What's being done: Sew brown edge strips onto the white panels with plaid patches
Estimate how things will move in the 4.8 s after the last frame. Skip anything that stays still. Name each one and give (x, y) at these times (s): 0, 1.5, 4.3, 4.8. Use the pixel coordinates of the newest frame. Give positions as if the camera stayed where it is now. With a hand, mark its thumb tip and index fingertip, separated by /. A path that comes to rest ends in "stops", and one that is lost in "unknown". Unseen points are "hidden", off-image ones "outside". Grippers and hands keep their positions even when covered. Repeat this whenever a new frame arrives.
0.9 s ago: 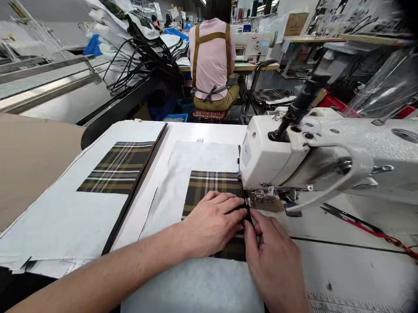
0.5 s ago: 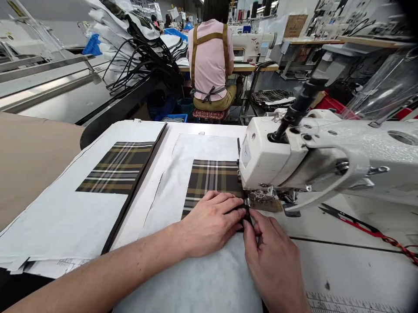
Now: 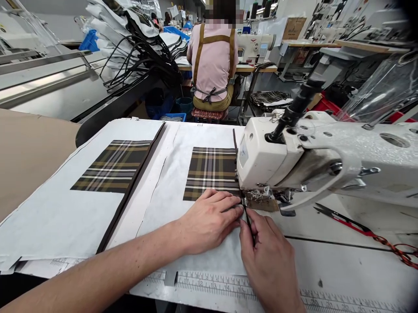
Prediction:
white panel with plaid patch: (199, 174) (199, 149) (91, 172) (91, 172)

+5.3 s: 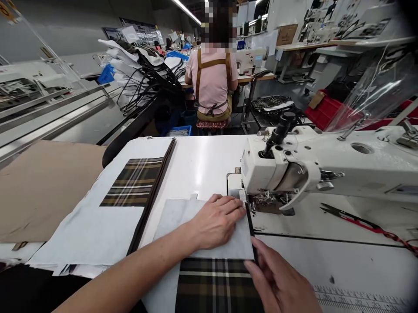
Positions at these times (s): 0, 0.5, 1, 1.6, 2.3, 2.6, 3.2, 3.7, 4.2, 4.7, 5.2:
white panel with plaid patch: (196, 287) (205, 287) (204, 284) (208, 288) (208, 288) (209, 281) (208, 260) (206, 246) (208, 238) (210, 213) (210, 195)
left hand: (234, 220)/(246, 211) (246, 225)/(252, 214) (248, 222)/(250, 212) (249, 215)/(251, 207) (172, 238)/(167, 220) (172, 234)/(172, 218) (175, 222)/(174, 212) (184, 207)/(184, 199) (248, 229)/(251, 215) stops
right hand: (249, 267)/(248, 243) (258, 239)/(263, 225) (257, 226)/(256, 219) (255, 218)/(255, 213) (252, 222)/(255, 215) (252, 223)/(256, 215) (254, 222)/(255, 215) stops

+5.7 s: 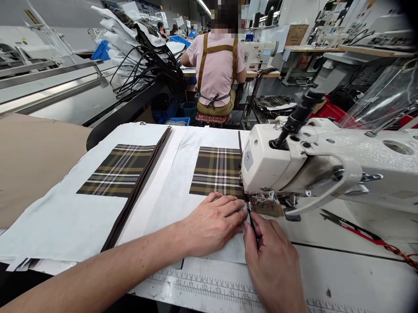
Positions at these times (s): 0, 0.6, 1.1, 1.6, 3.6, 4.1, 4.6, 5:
white panel with plaid patch: (206, 174) (208, 158) (208, 150) (203, 146) (106, 167) stops
white panel with plaid patch: hidden hidden hidden hidden hidden (180, 283) (183, 285) (190, 292)
left hand: (243, 228)/(247, 215) (245, 229)/(249, 214) (226, 197)/(226, 195) (180, 137)/(174, 127) unknown
right hand: (250, 225)/(250, 215) (251, 224)/(250, 213) (250, 227)/(252, 217) (211, 184)/(207, 188) unknown

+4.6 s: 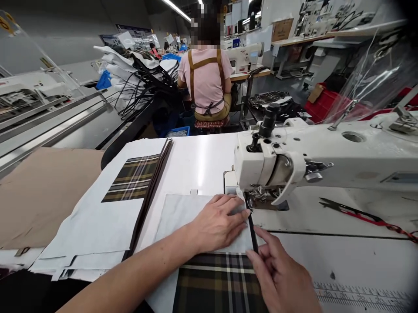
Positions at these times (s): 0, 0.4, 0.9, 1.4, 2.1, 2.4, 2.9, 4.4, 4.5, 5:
white panel with plaid patch: (199, 283) (206, 289) (206, 281) (206, 281) (207, 278) (204, 270) (207, 257) (206, 200) (206, 197) (208, 181)
left hand: (248, 228)/(251, 214) (246, 226)/(250, 215) (245, 218)/(248, 207) (230, 224)/(234, 209) (167, 241)/(164, 221) (168, 235)/(168, 219) (170, 224)/(173, 213) (246, 226)/(251, 213) stops
right hand: (253, 256)/(255, 236) (255, 233)/(258, 222) (255, 223)/(253, 214) (255, 223)/(254, 216) (252, 225)/(253, 218) (253, 224)/(253, 217) stops

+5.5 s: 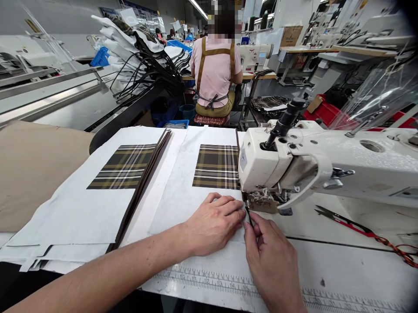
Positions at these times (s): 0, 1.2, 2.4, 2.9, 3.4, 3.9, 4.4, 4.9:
white panel with plaid patch: (206, 168) (206, 157) (186, 167) (185, 226) (212, 285) (197, 289) (201, 279) (205, 279)
left hand: (242, 224)/(246, 215) (240, 223)/(246, 212) (183, 220)/(193, 200) unknown
right hand: (250, 224)/(249, 215) (251, 226)/(249, 213) (231, 243)/(237, 227) (228, 266)/(235, 229) (305, 276)/(289, 243) (281, 263)/(274, 255) (276, 253)/(275, 262) (270, 251)/(276, 259)

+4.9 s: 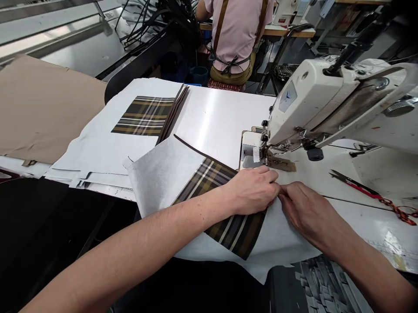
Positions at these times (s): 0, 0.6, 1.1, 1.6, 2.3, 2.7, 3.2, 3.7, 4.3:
white panel with plaid patch: (219, 213) (220, 212) (222, 210) (222, 212) (219, 211) (220, 212) (219, 216) (225, 228) (234, 251)
left hand: (273, 193)/(266, 192) (271, 189)/(269, 189) (269, 187)/(268, 188) (270, 188)/(268, 189) (260, 193)/(269, 194) (259, 189)/(258, 184) (260, 195)/(260, 188) (282, 210)/(277, 211) (308, 234)/(312, 242)
right hand: (282, 196)/(285, 202) (283, 193)/(282, 195) (280, 195)/(285, 199) (280, 194)/(283, 198) (298, 216)/(282, 200) (295, 214)/(287, 199) (288, 203)/(288, 209) (303, 216)/(291, 224) (340, 242)/(318, 248)

